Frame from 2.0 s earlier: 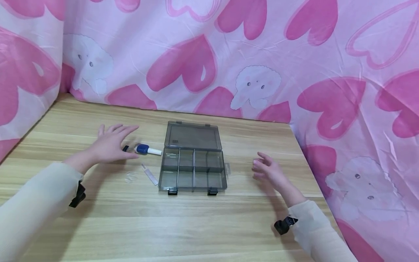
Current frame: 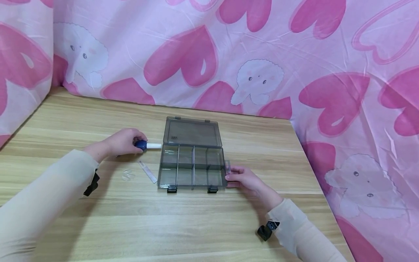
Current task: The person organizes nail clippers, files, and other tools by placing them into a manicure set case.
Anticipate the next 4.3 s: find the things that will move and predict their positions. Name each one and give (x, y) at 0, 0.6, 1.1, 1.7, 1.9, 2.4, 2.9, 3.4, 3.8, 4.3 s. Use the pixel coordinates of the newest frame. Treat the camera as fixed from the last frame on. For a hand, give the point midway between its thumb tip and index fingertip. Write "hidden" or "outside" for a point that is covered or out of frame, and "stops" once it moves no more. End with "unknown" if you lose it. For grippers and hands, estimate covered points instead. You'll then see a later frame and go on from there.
blue nail polish bottle with white cap: (147, 146) (145, 141) (161, 144) (184, 144) (190, 144) (201, 148) (208, 155) (209, 158) stops
left hand: (143, 147) (142, 143) (157, 145) (181, 146) (188, 145) (199, 150) (207, 155) (209, 155) (186, 137) (136, 133)

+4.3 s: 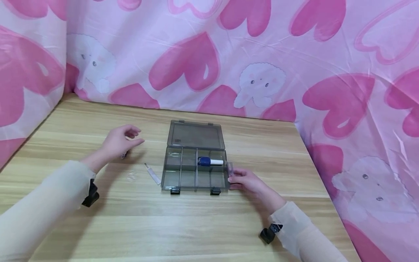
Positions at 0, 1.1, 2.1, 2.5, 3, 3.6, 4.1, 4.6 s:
black nail clippers: (124, 154) (126, 148) (156, 141) (172, 145) (184, 150) (189, 162) stops
left hand: (140, 135) (124, 150) (154, 142) (168, 147) (182, 151) (188, 150) (171, 145) (148, 153)

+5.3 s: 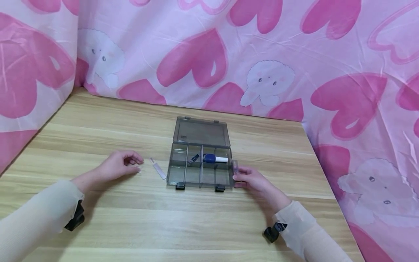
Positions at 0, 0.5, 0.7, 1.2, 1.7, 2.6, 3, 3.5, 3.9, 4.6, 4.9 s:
clear false nail tip: (141, 167) (142, 165) (142, 163) (148, 155) (161, 153) (196, 167) (195, 169) stops
left hand: (140, 166) (140, 165) (139, 164) (145, 157) (159, 155) (194, 168) (197, 169) (169, 152) (148, 154) (145, 161) (146, 160)

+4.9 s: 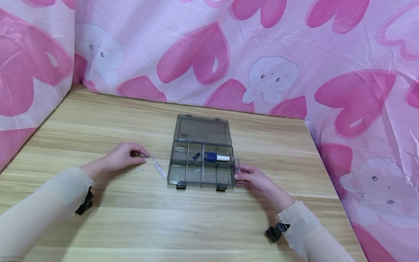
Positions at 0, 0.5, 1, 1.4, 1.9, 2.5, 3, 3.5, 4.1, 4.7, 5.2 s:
clear false nail tip: (147, 159) (146, 157) (151, 153) (160, 154) (180, 158) (196, 167) (195, 174) stops
clear false nail tip: (140, 170) (140, 170) (140, 170) (140, 170) (140, 170) (140, 170) (140, 170) (140, 170) (140, 170) (142, 169) (153, 162)
left hand: (146, 159) (144, 159) (148, 155) (156, 156) (178, 159) (195, 168) (195, 167) (165, 162) (140, 170) (141, 170) (150, 164)

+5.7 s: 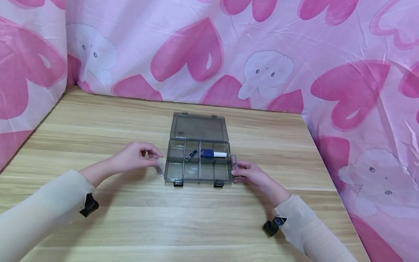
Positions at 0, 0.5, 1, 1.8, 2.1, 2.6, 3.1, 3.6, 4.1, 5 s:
pale pink nail file: (159, 170) (159, 170) (159, 170) (159, 170) (159, 170) (153, 164) (153, 163) (154, 159) (151, 153) (180, 155)
clear false nail tip: (162, 159) (178, 161) (190, 166) stops
left hand: (159, 162) (176, 163) (189, 167) (178, 160) (159, 157) (150, 162) (155, 165) (152, 161) (148, 156) (175, 156)

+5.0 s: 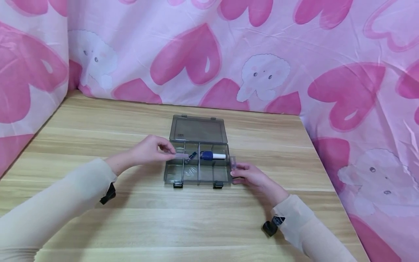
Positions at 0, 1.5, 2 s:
pale pink nail file: (178, 156) (213, 162) (219, 165)
left hand: (174, 157) (210, 163) (216, 168)

